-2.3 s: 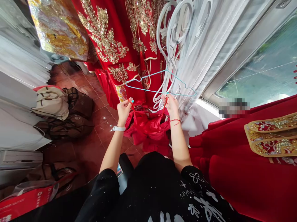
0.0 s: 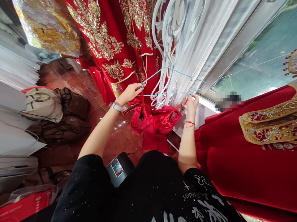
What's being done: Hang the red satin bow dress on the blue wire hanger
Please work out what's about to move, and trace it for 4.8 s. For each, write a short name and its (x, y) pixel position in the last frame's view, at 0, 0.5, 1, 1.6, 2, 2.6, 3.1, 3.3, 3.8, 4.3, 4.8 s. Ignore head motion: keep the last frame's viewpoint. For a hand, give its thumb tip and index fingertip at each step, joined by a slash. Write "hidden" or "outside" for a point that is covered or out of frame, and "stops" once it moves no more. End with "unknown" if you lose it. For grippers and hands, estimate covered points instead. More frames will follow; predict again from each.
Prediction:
red satin bow dress: (155, 125) (160, 125) (163, 124) (161, 123) (158, 123) (158, 124) (157, 125) (158, 125) (157, 124) (156, 123) (156, 121)
left hand: (143, 89)/(144, 91) (141, 90)/(142, 92) (141, 90)/(141, 92) (140, 89)/(141, 90) (140, 90)/(141, 90) (140, 106)/(128, 90) (142, 121)/(146, 117) (143, 123)/(144, 123) (133, 111)/(131, 109) (129, 95)/(129, 95) (134, 88)/(134, 91)
right hand: (187, 93)/(191, 95) (202, 94)/(213, 89) unknown

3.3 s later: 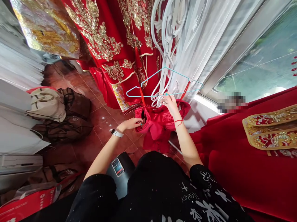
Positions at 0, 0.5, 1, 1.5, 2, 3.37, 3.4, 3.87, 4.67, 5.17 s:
red satin bow dress: (158, 126) (157, 126) (156, 125) (156, 123) (156, 122) (159, 122) (159, 122) (163, 119) stops
left hand: (143, 125)/(144, 124) (133, 113)/(131, 110) (129, 96)/(129, 97) (133, 89)/(133, 92) (141, 88)/(139, 91) (144, 94)/(138, 97) (145, 95)/(138, 97) (146, 95)/(141, 96) (146, 96)/(140, 97) (145, 97)/(139, 98)
right hand: (164, 93)/(165, 95) (164, 93)/(165, 96) (163, 93)/(164, 95) (163, 92)/(163, 95) (162, 92)/(163, 95) (193, 99)/(193, 98) (194, 98)/(195, 97) (200, 89)/(207, 86) (200, 78)/(203, 75) (192, 78)/(195, 77)

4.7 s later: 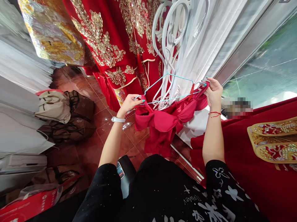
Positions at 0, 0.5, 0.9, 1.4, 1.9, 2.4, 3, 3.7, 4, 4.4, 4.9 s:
red satin bow dress: (166, 123) (165, 124) (163, 125) (161, 124) (158, 125) (158, 120) (158, 118) (163, 122) stops
left hand: (147, 102)/(142, 102) (147, 102)/(140, 103) (145, 101)/(138, 103) (144, 100)/(138, 101) (139, 112)/(132, 93) (138, 110)/(132, 98) (135, 101)/(131, 91) (148, 96)/(150, 89) (148, 94)/(148, 91) stops
right hand: (202, 84)/(206, 81) (194, 84)/(198, 83) (191, 87)/(196, 82) (188, 91)/(191, 87) (178, 101)/(178, 97) (149, 98)/(147, 92) (145, 98)/(144, 97) (147, 98)/(146, 99) (177, 100)/(175, 98) (194, 100)/(200, 90) (194, 97)/(194, 97)

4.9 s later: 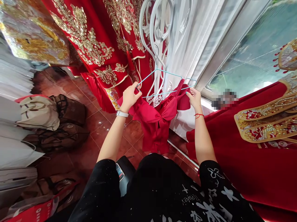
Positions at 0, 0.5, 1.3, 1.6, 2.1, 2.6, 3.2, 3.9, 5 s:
blue wire hanger: (160, 85) (160, 85) (159, 84) (158, 84) (157, 84) (156, 85) (154, 86) stops
left hand: (140, 93)/(141, 89) (137, 91)/(140, 89) (138, 92)/(141, 91) (139, 93)/(140, 90) (138, 93)/(140, 90) (138, 92)/(140, 89) (137, 91)/(133, 83) (175, 98)/(177, 92) (134, 92)/(128, 83)
right hand: (185, 92)/(186, 91) (197, 89)/(198, 91) (191, 78)/(194, 81) (189, 79)/(190, 82) (178, 89)/(183, 80) (176, 87)/(179, 79) (181, 84)/(182, 75) (181, 88)/(176, 86) (181, 85)/(177, 79)

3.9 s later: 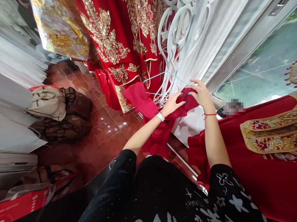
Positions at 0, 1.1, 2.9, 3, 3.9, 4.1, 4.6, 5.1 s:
red satin bow dress: (157, 121) (160, 119) (157, 125) (157, 126) (157, 127) (158, 130) (160, 131) (161, 131)
blue wire hanger: (166, 85) (167, 85) (173, 82) stops
left hand: (182, 102)/(184, 96) (143, 91)/(138, 83) (129, 102)/(131, 97) (131, 104)/(133, 98) (139, 111)/(140, 108) (140, 115)/(140, 113) (139, 121)/(140, 123) (140, 115)/(140, 117)
right hand: (189, 92)/(185, 90) (189, 90)/(185, 83) (191, 102)/(189, 102) (189, 105)/(186, 104) (183, 107)/(182, 105) (183, 108)/(182, 105) (183, 109)/(182, 107) (187, 115)/(183, 110)

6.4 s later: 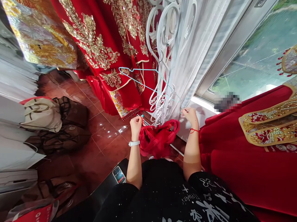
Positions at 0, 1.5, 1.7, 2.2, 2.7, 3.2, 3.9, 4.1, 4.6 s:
red satin bow dress: (158, 139) (155, 134) (155, 133) (154, 130) (151, 130) (153, 131) stops
blue wire hanger: (152, 85) (152, 85) (152, 85) (155, 88) (160, 87) (161, 91) stops
left hand: (143, 117)/(144, 122) (135, 106)/(129, 109) (134, 105)/(127, 108) (135, 106)/(122, 101) (134, 108)/(119, 102) (134, 111)/(117, 102) (131, 106)/(117, 93) (129, 106)/(117, 95) (130, 101)/(121, 90)

